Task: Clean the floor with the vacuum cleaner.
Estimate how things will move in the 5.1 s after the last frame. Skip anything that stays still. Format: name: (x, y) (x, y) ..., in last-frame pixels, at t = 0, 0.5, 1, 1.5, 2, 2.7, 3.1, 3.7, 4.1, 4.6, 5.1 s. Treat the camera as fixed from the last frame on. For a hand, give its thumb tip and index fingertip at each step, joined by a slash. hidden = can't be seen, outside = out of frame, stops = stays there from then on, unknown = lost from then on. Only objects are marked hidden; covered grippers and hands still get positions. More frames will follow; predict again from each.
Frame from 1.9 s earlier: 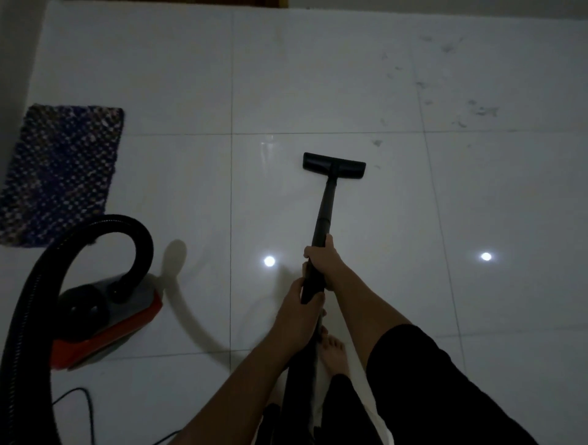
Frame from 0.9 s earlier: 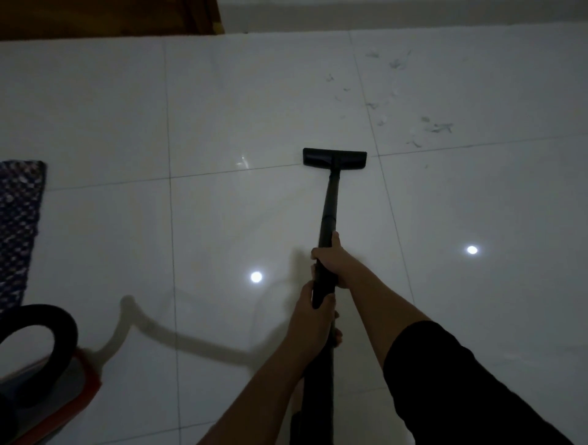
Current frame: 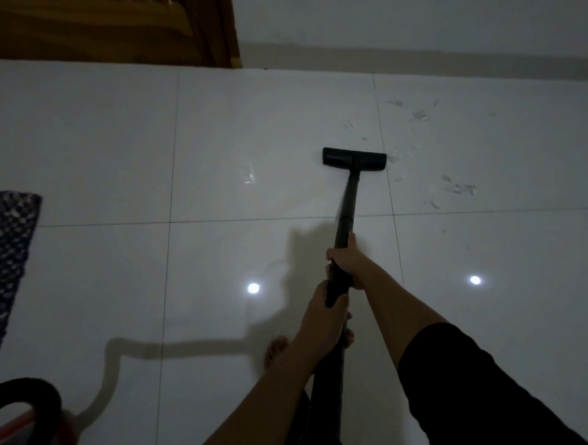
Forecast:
black vacuum wand with hose and floor nozzle: (342, 246) (342, 205) (360, 169) (384, 136) (416, 108) (453, 119) (454, 128) (447, 153) (441, 173) (424, 213) (433, 215)
left hand: (347, 293)/(347, 280) (347, 240)/(349, 232) (367, 199)/(356, 185) (395, 155)/(385, 146) (428, 125)/(417, 118) (468, 135)/(459, 127) (469, 146)/(458, 138) (462, 175)/(453, 163) (456, 199)/(447, 187) (438, 248)/(429, 232) (453, 253)/(444, 235)
right hand: (326, 260)/(348, 232) (328, 220)/(348, 196) (343, 186)/(358, 166) (368, 148)/(380, 133) (396, 124)/(409, 110) (432, 135)/(442, 125) (432, 144)/(442, 134) (424, 170)/(434, 157) (418, 189)/(428, 175) (400, 226)/(410, 209) (409, 229)/(417, 210)

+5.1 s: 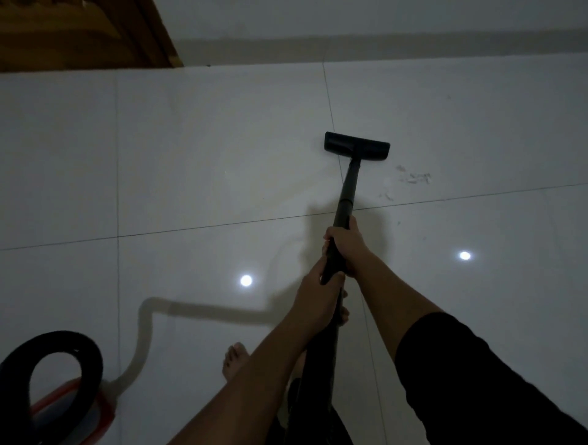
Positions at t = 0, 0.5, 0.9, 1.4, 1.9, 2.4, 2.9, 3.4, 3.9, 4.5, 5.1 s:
black vacuum wand with hose and floor nozzle: (341, 226) (350, 255) (323, 296) (350, 356) (394, 336) (418, 273) (451, 292) (365, 371) (324, 405) (414, 298) (444, 163)
left hand: (342, 271)/(341, 250) (347, 308)/(347, 283) (314, 360)/(317, 327) (336, 437)/(340, 395) (397, 406)/(391, 370) (426, 324)/(422, 302) (462, 342)/(457, 321) outside/(362, 419) outside (433, 361)/(427, 331) (459, 186)/(457, 175)
right hand: (325, 239)/(340, 217) (331, 267)/(352, 241) (306, 302)/(330, 274) (327, 356)/(352, 328) (370, 338)/(396, 312) (395, 279)/(413, 256) (424, 295)/(442, 274) (344, 365)/(367, 339) (303, 399)/(328, 364) (388, 303)/(407, 275) (419, 178)/(431, 165)

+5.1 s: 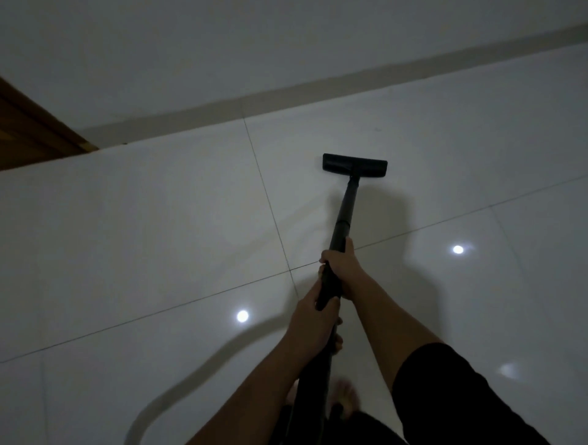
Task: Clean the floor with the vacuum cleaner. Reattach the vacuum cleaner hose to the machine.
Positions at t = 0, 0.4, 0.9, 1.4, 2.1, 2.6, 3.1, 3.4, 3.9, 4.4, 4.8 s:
black vacuum wand with hose and floor nozzle: (337, 248) (379, 192) (415, 144) (367, 167) (184, 339) (122, 369) (74, 369) (44, 443) outside outside outside
left hand: (338, 294)/(341, 273) (389, 225)/(382, 207) (432, 168)/(420, 156) (381, 190)/(368, 172) (143, 420)/(151, 379) outside/(55, 408) (11, 433)/outside outside outside outside outside
right hand: (321, 261)/(339, 236) (362, 208)/(375, 188) (398, 161)/(408, 143) (349, 176)/(369, 162) (182, 316)/(229, 294) (133, 334)/(182, 317) (104, 330)/(150, 302) (65, 395)/(138, 358) outside outside outside

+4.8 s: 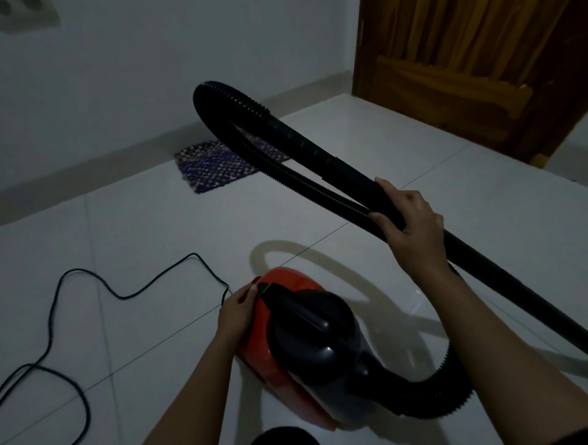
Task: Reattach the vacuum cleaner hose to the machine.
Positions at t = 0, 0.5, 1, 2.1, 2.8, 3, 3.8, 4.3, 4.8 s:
black vacuum wand with hose and floor nozzle: (386, 202) (375, 206) (393, 220) (384, 249) (476, 235) (468, 226) (428, 205) (438, 180) outside
red and black vacuum cleaner body: (308, 344) (308, 344) (308, 344) (308, 344) (308, 344) (308, 344) (308, 344) (339, 321) hidden
left hand: (257, 287)/(259, 284) (263, 283)/(261, 284) (281, 213)/(273, 206) (351, 212)/(283, 202) (443, 168)/(370, 127) (443, 161)/(374, 116) (325, 265)/(327, 261) (358, 299)/(346, 286) outside
right hand: (376, 211)/(378, 177) (361, 212)/(365, 179) (358, 215)/(364, 176) (397, 258)/(383, 243) (457, 252)/(549, 154) (439, 240)/(527, 150) (411, 217)/(462, 144) (426, 197)/(464, 132) outside

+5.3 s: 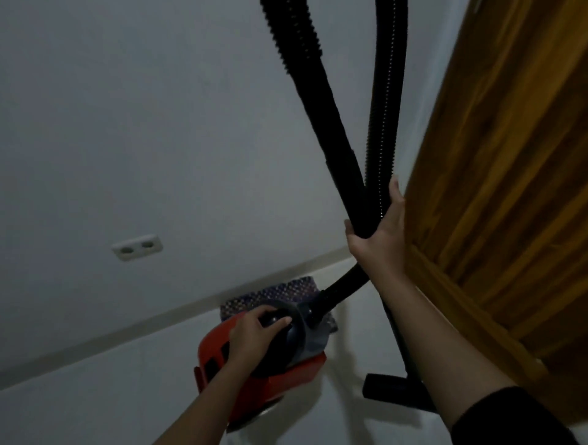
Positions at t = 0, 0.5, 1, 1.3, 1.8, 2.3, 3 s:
black vacuum wand with hose and floor nozzle: (364, 220) (293, 196) (280, 231) (285, 243) (282, 245) (272, 256) (275, 255)
red and black vacuum cleaner body: (265, 358) (239, 251) (245, 287) (244, 298) (242, 296) (244, 301) (244, 301)
left hand: (292, 321)/(285, 318) (254, 257)/(248, 258) (249, 278)/(243, 279) (251, 286)/(245, 287) (255, 282)/(253, 280) (256, 283)/(253, 281) (254, 284)/(247, 277)
right hand: (349, 223)/(395, 179) (282, 199)/(305, 178) (269, 231)/(285, 214) (275, 245)/(291, 230) (276, 245)/(286, 234) (267, 255)/(274, 243) (268, 256)/(276, 244)

